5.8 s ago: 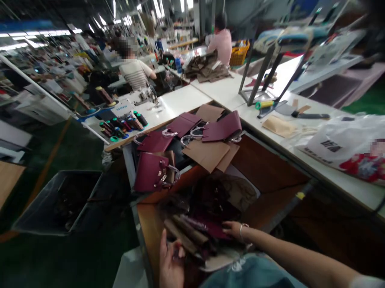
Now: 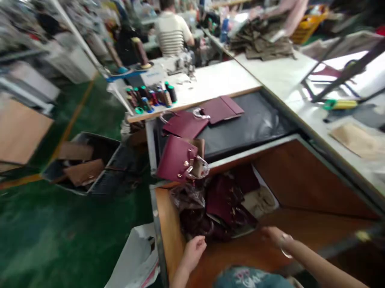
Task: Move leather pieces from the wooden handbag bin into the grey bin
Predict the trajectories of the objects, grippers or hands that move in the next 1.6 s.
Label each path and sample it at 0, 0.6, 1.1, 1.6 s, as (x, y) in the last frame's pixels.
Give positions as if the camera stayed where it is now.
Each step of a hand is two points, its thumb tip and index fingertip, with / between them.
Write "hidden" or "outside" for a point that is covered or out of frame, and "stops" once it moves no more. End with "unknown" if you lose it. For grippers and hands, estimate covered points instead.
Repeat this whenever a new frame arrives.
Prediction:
left hand: (206, 247)/(207, 241) (210, 234)/(209, 234) (218, 238)/(211, 229) (207, 236)/(204, 246)

